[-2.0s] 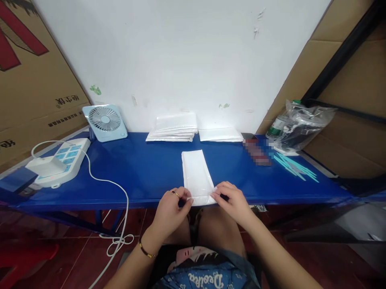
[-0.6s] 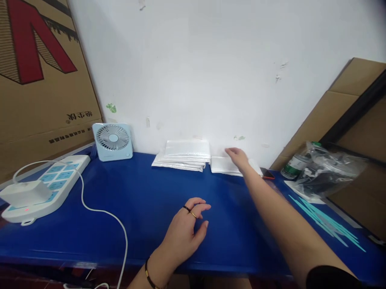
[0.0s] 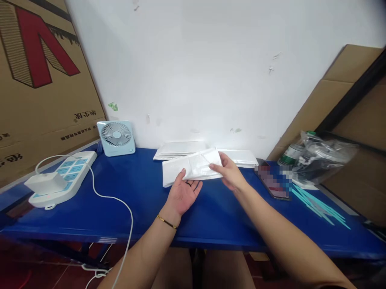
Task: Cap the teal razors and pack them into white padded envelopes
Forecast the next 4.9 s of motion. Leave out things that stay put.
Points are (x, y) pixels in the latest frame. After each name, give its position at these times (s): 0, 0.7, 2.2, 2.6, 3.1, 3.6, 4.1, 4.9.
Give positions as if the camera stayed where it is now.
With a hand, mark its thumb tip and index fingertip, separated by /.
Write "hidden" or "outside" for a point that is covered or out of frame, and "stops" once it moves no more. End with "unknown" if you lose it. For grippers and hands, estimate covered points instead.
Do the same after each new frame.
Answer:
white padded envelope: (192, 167) (215, 159) (205, 143) (160, 178) stops
teal razor: hidden hidden hidden hidden (219, 181) (219, 176) (219, 171) (214, 171)
left hand: (186, 169)/(192, 169) (214, 143)/(204, 138) (216, 161)/(209, 136) (193, 187)/(189, 165) (213, 181)/(212, 179) (211, 175)/(210, 176) (213, 170)/(211, 171) (209, 172)/(209, 171)
right hand: (210, 165)/(211, 154) (240, 171)/(235, 169) (235, 169)/(236, 176) (227, 174)/(229, 178) (229, 182)/(228, 180) (228, 177)/(227, 177) (227, 172)/(225, 170) (234, 177)/(233, 174)

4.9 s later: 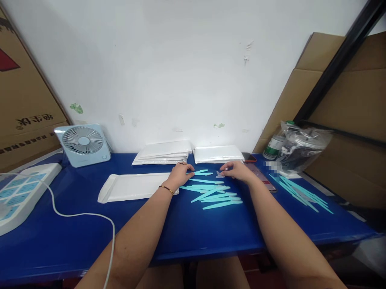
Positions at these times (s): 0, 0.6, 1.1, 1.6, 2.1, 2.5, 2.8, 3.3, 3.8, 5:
left hand: (194, 173)/(194, 172) (200, 175)/(199, 179) (201, 175)/(200, 174) (199, 174)/(197, 176) (205, 176)/(203, 175) (201, 175)/(199, 175) (201, 179)/(202, 171) (204, 185)/(202, 184) (198, 175)/(196, 175) (198, 176)/(196, 176)
right hand: (220, 175)/(220, 172) (218, 178)/(219, 177) (221, 189)/(222, 185) (221, 175)/(224, 173) (224, 186)/(225, 182) (223, 177)/(225, 175) (223, 181)/(224, 179) (223, 191)/(224, 188) (224, 178)/(226, 175) (227, 177)/(228, 177)

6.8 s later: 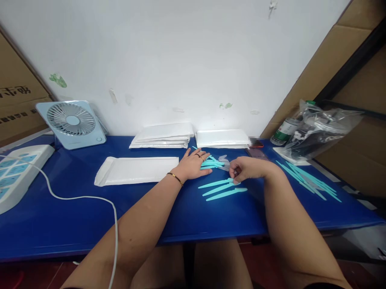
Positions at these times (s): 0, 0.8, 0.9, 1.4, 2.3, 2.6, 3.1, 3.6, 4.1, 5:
teal razor: (217, 183) (212, 161) (212, 162) hidden hidden hidden hidden hidden hidden hidden
teal razor: hidden hidden hidden hidden hidden hidden (206, 145) (211, 152) (210, 151) (208, 150)
clear razor cap: hidden hidden hidden hidden hidden (230, 161) (236, 148) (225, 149) hidden hidden
left hand: (212, 171)/(211, 154) (205, 159)/(204, 160) (207, 165)/(207, 158) (214, 163)/(210, 162) (231, 196)/(225, 188) (211, 170)/(209, 171) (201, 150)/(201, 155) (202, 154)/(202, 155) (209, 166)/(210, 154) (203, 171)/(201, 173)
right hand: (235, 184)/(234, 180) (231, 165)/(231, 162) (232, 167)/(232, 162) (232, 183)/(229, 178) (234, 162)/(234, 163) (231, 160)/(226, 160) (236, 145)/(234, 145) (227, 148)/(225, 150) (226, 146)/(225, 146) (226, 155)/(225, 157)

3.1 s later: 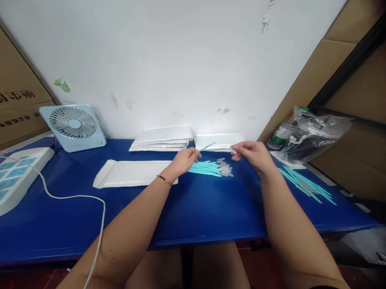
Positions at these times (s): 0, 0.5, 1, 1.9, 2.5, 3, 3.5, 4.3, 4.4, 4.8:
teal razor: (204, 149) (208, 155) (207, 155) (206, 154) (206, 154) (206, 154) (206, 154) hidden hidden hidden
teal razor: hidden hidden hidden (209, 174) (208, 157) (208, 156) (208, 157) (203, 163) (203, 165) hidden
clear razor cap: (233, 152) (223, 153) hidden hidden hidden hidden hidden hidden hidden hidden
left hand: (199, 153)/(200, 159) (201, 157)/(200, 158) (207, 169)/(208, 157) (201, 174)/(200, 176) (195, 161)/(195, 163) (196, 161)/(196, 164) (198, 162)/(197, 165) (199, 173)/(197, 172) (199, 175)/(197, 174) (197, 171)/(195, 172)
right hand: (233, 149)/(231, 149) (224, 151)/(222, 153) (224, 149)/(223, 149) (224, 158)/(223, 160) (228, 156)/(227, 153) (227, 155)/(227, 153) (223, 158)/(223, 156) (214, 163)/(212, 162) (213, 163)/(211, 162) (222, 167)/(220, 167)

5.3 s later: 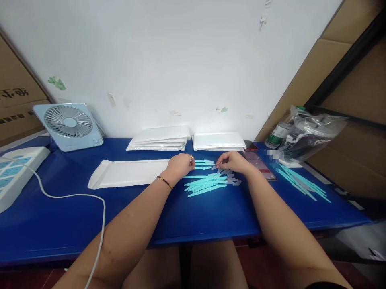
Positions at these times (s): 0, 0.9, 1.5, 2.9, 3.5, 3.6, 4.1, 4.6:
left hand: (193, 168)/(193, 169) (197, 177)/(197, 177) (193, 167)/(192, 168) (202, 175)/(200, 178) (200, 174)/(200, 176) (201, 171)/(200, 173) (204, 165)/(202, 167) (208, 182)/(204, 183)
right hand: (217, 167)/(216, 167) (222, 172)/(221, 170) (220, 165)/(219, 166) (223, 162)/(224, 160) (222, 161)/(222, 162) (222, 159)/(222, 160) (216, 162)/(216, 163) (228, 177)/(227, 174)

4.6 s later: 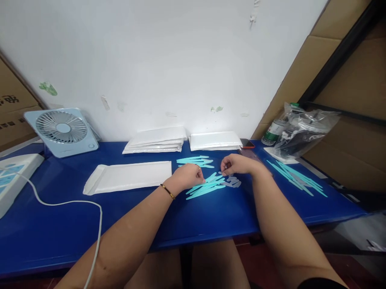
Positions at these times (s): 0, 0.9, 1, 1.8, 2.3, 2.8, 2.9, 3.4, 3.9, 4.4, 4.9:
teal razor: hidden hidden hidden hidden hidden hidden hidden (207, 180) (204, 159) (205, 156) hidden
clear razor cap: (220, 173) (214, 156) (213, 156) (214, 160) hidden hidden hidden hidden hidden hidden hidden
clear razor cap: hidden hidden hidden hidden hidden hidden hidden (228, 178) (222, 149) (218, 154) hidden
left hand: (205, 183)/(202, 183) (198, 163)/(196, 170) (198, 164)/(196, 170) (202, 168)/(199, 165) (199, 177)/(200, 178) (198, 173)/(199, 177) (198, 171)/(199, 176) (204, 180)/(200, 181) (198, 163)/(195, 164) (197, 161)/(195, 161) (206, 178)/(204, 175)
right hand: (225, 176)/(224, 174) (215, 161)/(215, 160) (215, 161)/(214, 160) (216, 161)/(214, 158) (223, 174)/(222, 172) (213, 174)/(212, 173) (212, 172)/(210, 171) (232, 180)/(231, 177) (225, 150)/(223, 147) (219, 154)/(219, 156) (223, 174)/(223, 171)

